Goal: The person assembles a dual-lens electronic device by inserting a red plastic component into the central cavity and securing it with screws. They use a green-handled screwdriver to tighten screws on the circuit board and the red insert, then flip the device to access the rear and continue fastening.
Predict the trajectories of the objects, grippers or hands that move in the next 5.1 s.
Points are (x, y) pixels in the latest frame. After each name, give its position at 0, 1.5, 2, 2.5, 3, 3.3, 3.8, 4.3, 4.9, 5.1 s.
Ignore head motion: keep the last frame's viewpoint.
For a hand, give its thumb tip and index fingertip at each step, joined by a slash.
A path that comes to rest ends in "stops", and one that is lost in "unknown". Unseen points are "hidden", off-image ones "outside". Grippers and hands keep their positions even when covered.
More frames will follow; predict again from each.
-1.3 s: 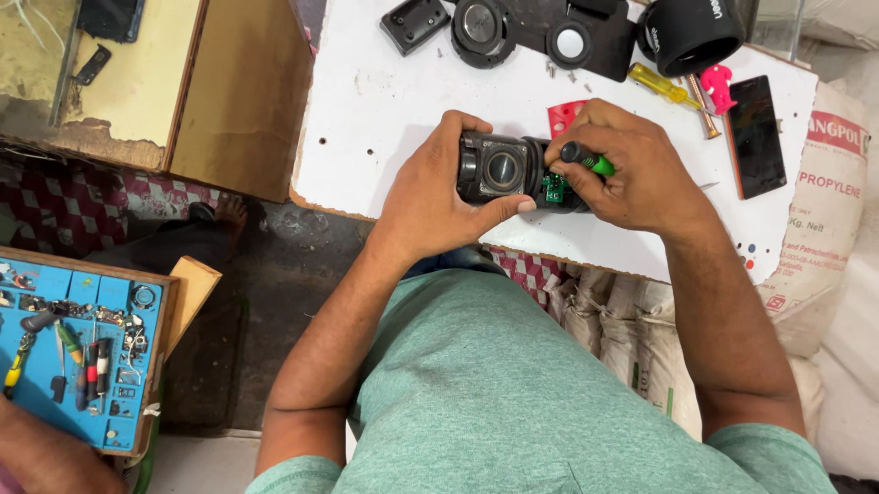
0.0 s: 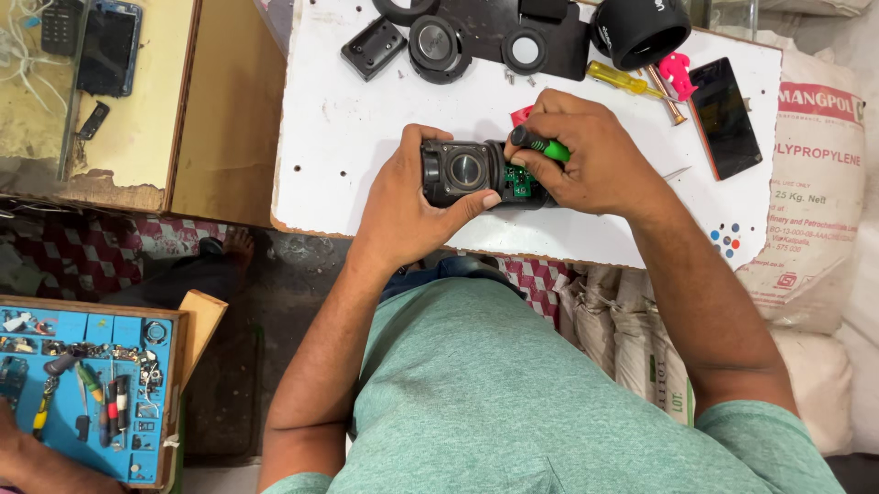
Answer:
green and black screwdriver: (543, 145) (641, 152) (595, 156) (589, 152) (555, 159) (545, 152) (551, 132) (556, 130) (557, 149) (565, 139)
left hand: (498, 202)/(443, 145) (488, 216)/(438, 150) (490, 218)/(439, 150) (492, 216)/(442, 148) (492, 214)/(440, 148) (493, 213)/(441, 146) (494, 214)/(441, 147) (493, 215)/(442, 148) (497, 218)/(444, 149) (497, 221)/(444, 148)
right hand: (515, 163)/(517, 145) (628, 169)/(746, 134) (582, 169)/(665, 139) (576, 169)/(652, 137) (527, 183)/(590, 137) (520, 182)/(587, 126) (531, 186)/(590, 115) (528, 185)/(592, 106) (537, 166)/(630, 97) (543, 183)/(615, 112)

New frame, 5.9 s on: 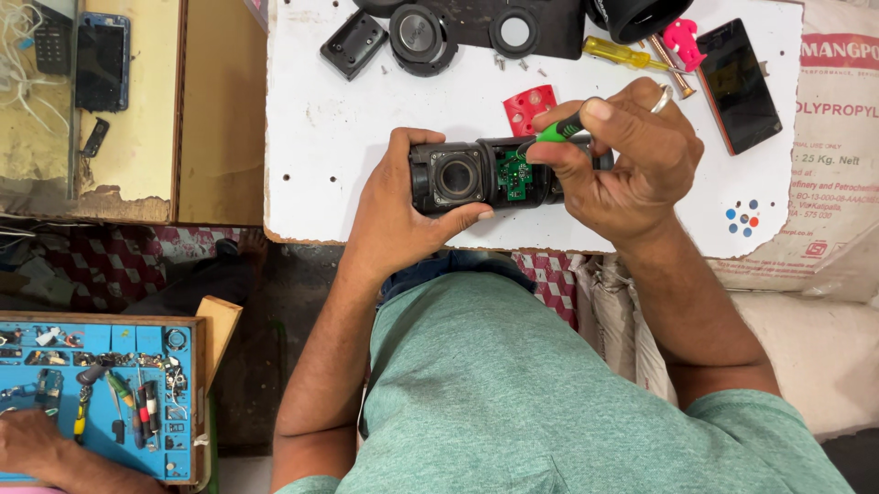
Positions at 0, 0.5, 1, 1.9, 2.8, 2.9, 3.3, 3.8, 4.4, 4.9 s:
black cylindrical speaker body: (512, 173) (504, 180) (502, 182) (498, 186) (498, 182) (498, 182) (497, 181) stops
green and black screwdriver: (554, 133) (672, 74) (604, 116) (615, 111) stops
red plastic button panel: (530, 110) (530, 110) (530, 110) (692, 5) (680, 12) (677, 12) (677, 11) (670, 12) (649, 30) (621, 55)
left hand: (491, 213)/(433, 141) (479, 220)/(433, 146) (474, 222)/(430, 150) (470, 223)/(427, 151) (476, 214)/(427, 150) (474, 215)/(426, 153) (475, 213)/(426, 153) (475, 202)/(425, 153) stops
right hand: (528, 166)/(589, 111) (639, 82)/(657, 48) (565, 127)/(556, 79) (685, 55)/outside (670, 52)/outside (666, 56)/outside (666, 52)/outside (672, 48)/outside (654, 61)/outside (611, 97)/(598, 14)

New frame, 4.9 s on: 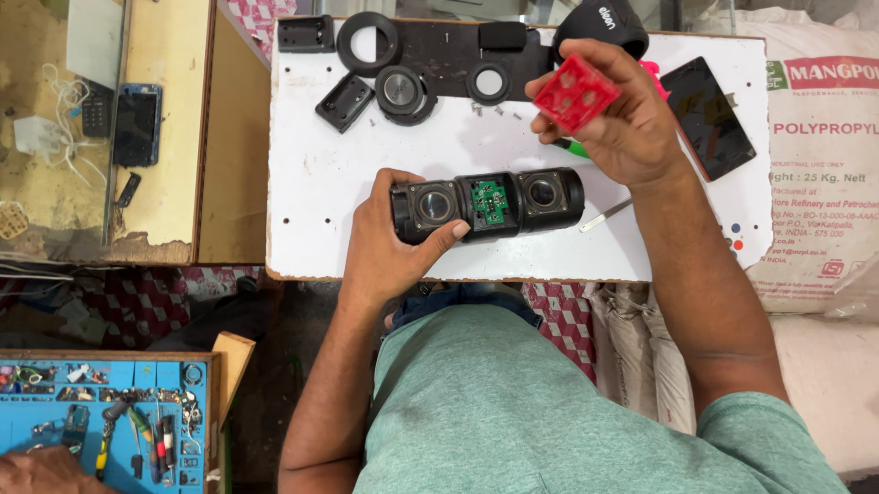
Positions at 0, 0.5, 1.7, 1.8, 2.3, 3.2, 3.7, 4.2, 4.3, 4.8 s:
red plastic button panel: (575, 95) (504, 203) (515, 198) (507, 201) (555, 149) (624, 64) (623, 75) (505, 183) (508, 181) (497, 190)
left hand: (468, 226)/(422, 190) (472, 224)/(426, 187) (473, 246)/(425, 188) (474, 245)/(425, 188) (472, 242)/(425, 187) (466, 241)/(418, 188) (465, 238)/(418, 186) (470, 225)/(419, 179) stops
right hand: (587, 128)/(568, 56) (534, 201)/(516, 192) (525, 225)/(527, 173) (517, 231)/(514, 182) (578, 193)/(564, 125) (706, 43)/(612, 85) (701, 44)/(610, 79) (521, 218)/(516, 162) (519, 219)/(516, 163) (508, 233)/(513, 178)

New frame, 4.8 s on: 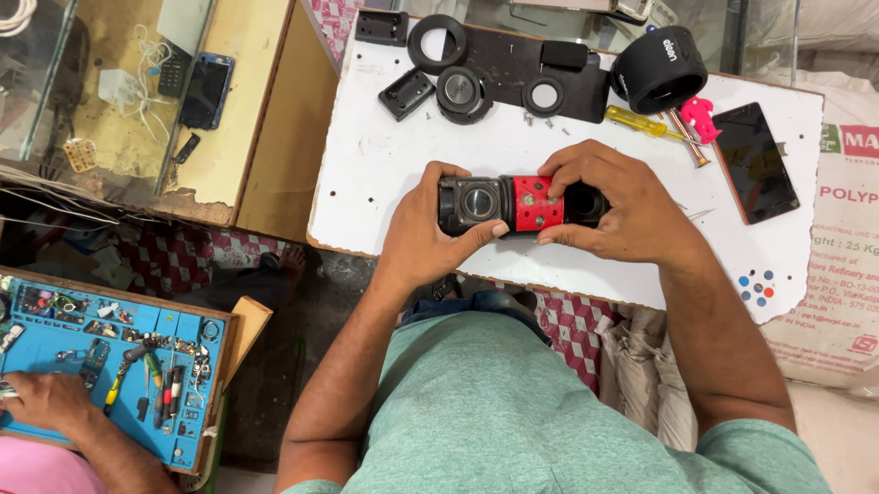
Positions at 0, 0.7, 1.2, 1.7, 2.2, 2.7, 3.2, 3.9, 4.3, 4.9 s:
black cylindrical speaker body: (526, 204) (519, 199) (526, 205) (525, 205) (531, 211) (539, 219) (532, 215) (534, 217) (539, 212) (535, 203)
red plastic button panel: (538, 203) (535, 197) (542, 205) (540, 206) (542, 211) (542, 233) (525, 246) (531, 243) (535, 242) (529, 232)
left hand: (506, 230)/(463, 184) (514, 228)/(468, 174) (515, 234)/(470, 180) (516, 238)/(469, 183) (511, 243)/(469, 183) (502, 260)/(481, 185) (500, 251)/(471, 182) (498, 250)/(472, 194) (501, 251)/(468, 183) (508, 247)/(475, 179)
right hand: (542, 246)/(557, 194) (545, 234)/(544, 178) (551, 247)/(546, 187) (547, 247)/(544, 194) (542, 252)/(544, 197) (562, 264)/(575, 186) (553, 234)/(577, 196) (565, 229)/(573, 201) (551, 241)/(569, 189) (594, 230)/(640, 162)

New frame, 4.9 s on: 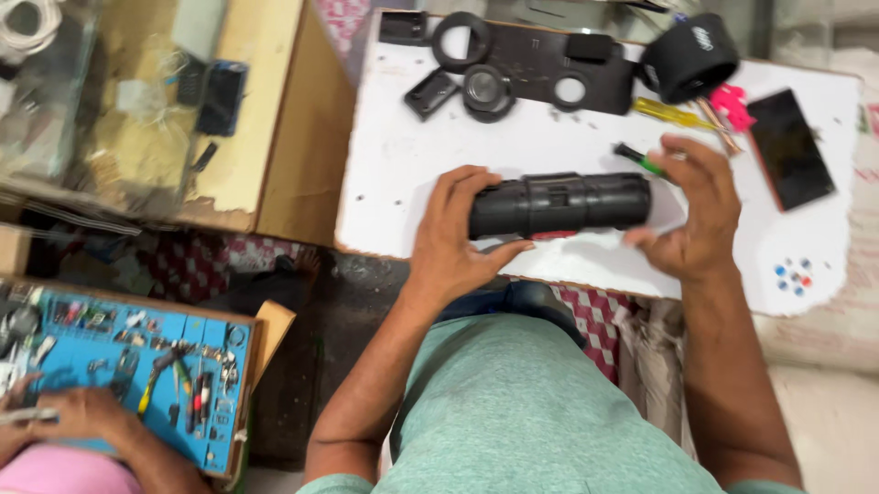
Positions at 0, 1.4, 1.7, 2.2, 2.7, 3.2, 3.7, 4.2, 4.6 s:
black cylindrical speaker body: (559, 204) (579, 199) (573, 202) (563, 200) (564, 210) (564, 210) (568, 197) (569, 175) (561, 177)
red plastic button panel: (554, 235) (580, 231) (569, 233) (561, 228) (560, 240) (560, 240) (572, 227) (561, 193) (562, 183)
left hand: (528, 247)/(493, 180) (520, 253)/(489, 180) (511, 248)/(493, 189) (501, 239)/(460, 161) (482, 257)/(425, 164) (446, 203)/(381, 113) (494, 69)/outside (492, 84)/outside (426, 149)/(364, 83)
right hand: (616, 228)/(662, 157) outside (650, 320)/(642, 322) (745, 285)/(734, 275) (817, 188)/(810, 164) (755, 182)/(838, 122) (578, 225)/(603, 146) (584, 210)/(613, 142) (613, 138)/(610, 154)

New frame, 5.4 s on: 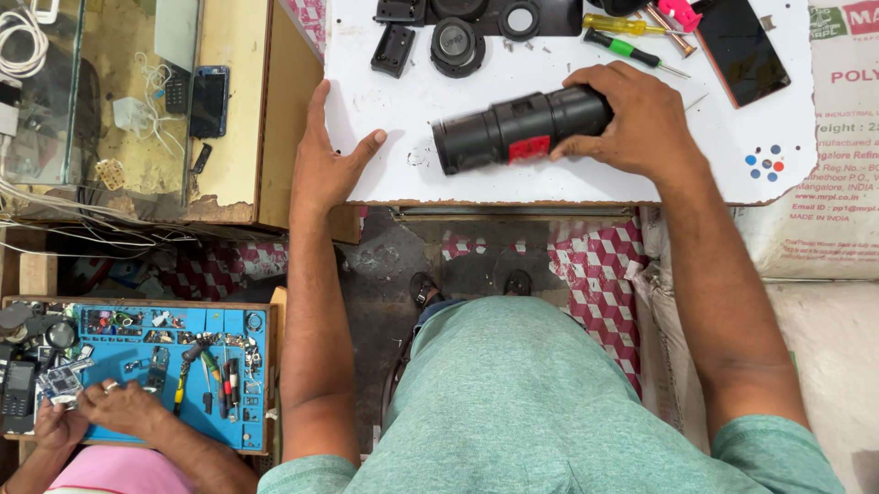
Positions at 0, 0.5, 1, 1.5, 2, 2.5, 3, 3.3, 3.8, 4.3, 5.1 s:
black cylindrical speaker body: (523, 130) (514, 101) (512, 105) (512, 105) (506, 106) (511, 146) (495, 220) (490, 273) (508, 443) outside (488, 456)
green and black screwdriver: (625, 49) (625, 49) (625, 49) (625, 49) (621, 57) (642, 88) (611, 161) (609, 213) (642, 312) (608, 439) (541, 437)
red plastic button panel: (529, 148) (513, 118) (512, 125) (512, 125) (505, 125) (511, 169) (494, 241) (490, 293) hidden hidden hidden
white work board: (566, 82) (566, 82) (566, 82) (565, 85) (562, 86) (573, 111) (555, 187) (549, 239) (567, 309) (558, 374) (519, 390)
left hand: (399, 125)/(323, 62) (405, 130)/(324, 53) (454, 159)/(404, 44) (392, 82)/(328, 46) (388, 85)/(336, 93) (387, 118)/(335, 114) (355, 204)/(316, 198) (344, 266)/(307, 257) (347, 347)/(302, 324) (379, 427)/(333, 407) (396, 404)/(367, 387)
right hand: (553, 161)/(572, 82) (552, 149)/(579, 48) (630, 134)/(676, 80) (765, 70)/(775, 59) (770, 58)/(773, 65) (782, 93)/(784, 111) (753, 199)/(770, 187) (755, 256)/(774, 239) (816, 375)/(835, 371) (772, 406)/(786, 387) (645, 394)/(664, 364)

